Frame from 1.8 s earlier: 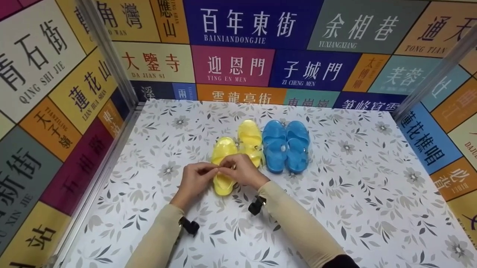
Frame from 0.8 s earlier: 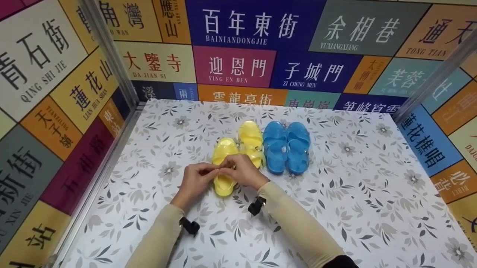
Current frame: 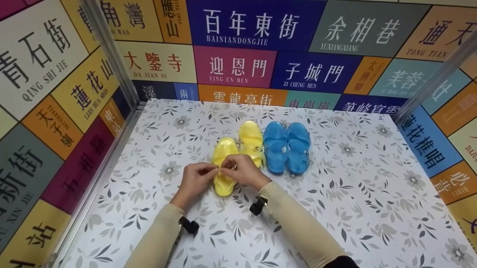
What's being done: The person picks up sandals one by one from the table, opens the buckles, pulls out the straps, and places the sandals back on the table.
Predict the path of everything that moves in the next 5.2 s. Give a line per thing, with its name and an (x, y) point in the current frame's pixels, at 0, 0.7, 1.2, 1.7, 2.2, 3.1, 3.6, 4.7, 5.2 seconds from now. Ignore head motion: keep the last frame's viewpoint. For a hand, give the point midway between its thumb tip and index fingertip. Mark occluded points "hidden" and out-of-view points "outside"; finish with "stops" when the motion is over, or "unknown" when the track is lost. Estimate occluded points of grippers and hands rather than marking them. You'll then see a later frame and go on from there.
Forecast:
yellow sandal: (224, 165) (224, 165) (224, 165) (224, 166) (225, 166) (225, 166) (222, 161) (224, 150) (225, 147)
left hand: (224, 165) (221, 164) (218, 164) (215, 162) (222, 178) (225, 180) (222, 174) (224, 162) (224, 159)
right hand: (225, 166) (227, 166) (218, 167) (224, 161) (241, 173) (232, 187) (229, 180) (231, 167) (231, 164)

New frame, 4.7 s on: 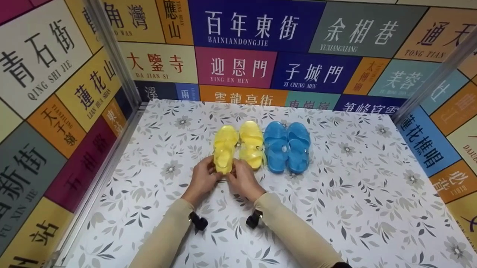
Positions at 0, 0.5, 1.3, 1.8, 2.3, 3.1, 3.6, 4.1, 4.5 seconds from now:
left hand: (225, 162) (225, 158) (225, 155) (224, 161) (234, 174) (249, 160) (252, 156) stops
right hand: (232, 166) (232, 163) (235, 160) (237, 169) (250, 173) (263, 165) (263, 163) stops

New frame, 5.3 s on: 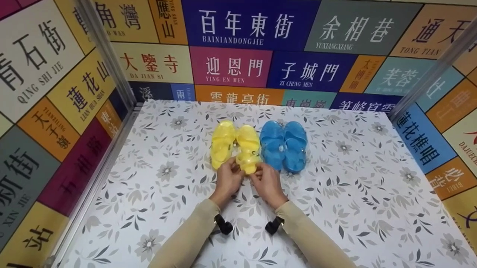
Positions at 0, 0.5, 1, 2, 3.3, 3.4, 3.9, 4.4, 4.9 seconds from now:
yellow sandal: (248, 149) (248, 148) (246, 147) (247, 152) (248, 163) stops
left hand: (247, 160) (247, 160) (246, 158) (247, 165) (248, 178) (248, 179) (237, 170) (261, 162) (265, 168)
right hand: (257, 166) (257, 164) (256, 164) (257, 170) (260, 182) (260, 183) (267, 176) stops

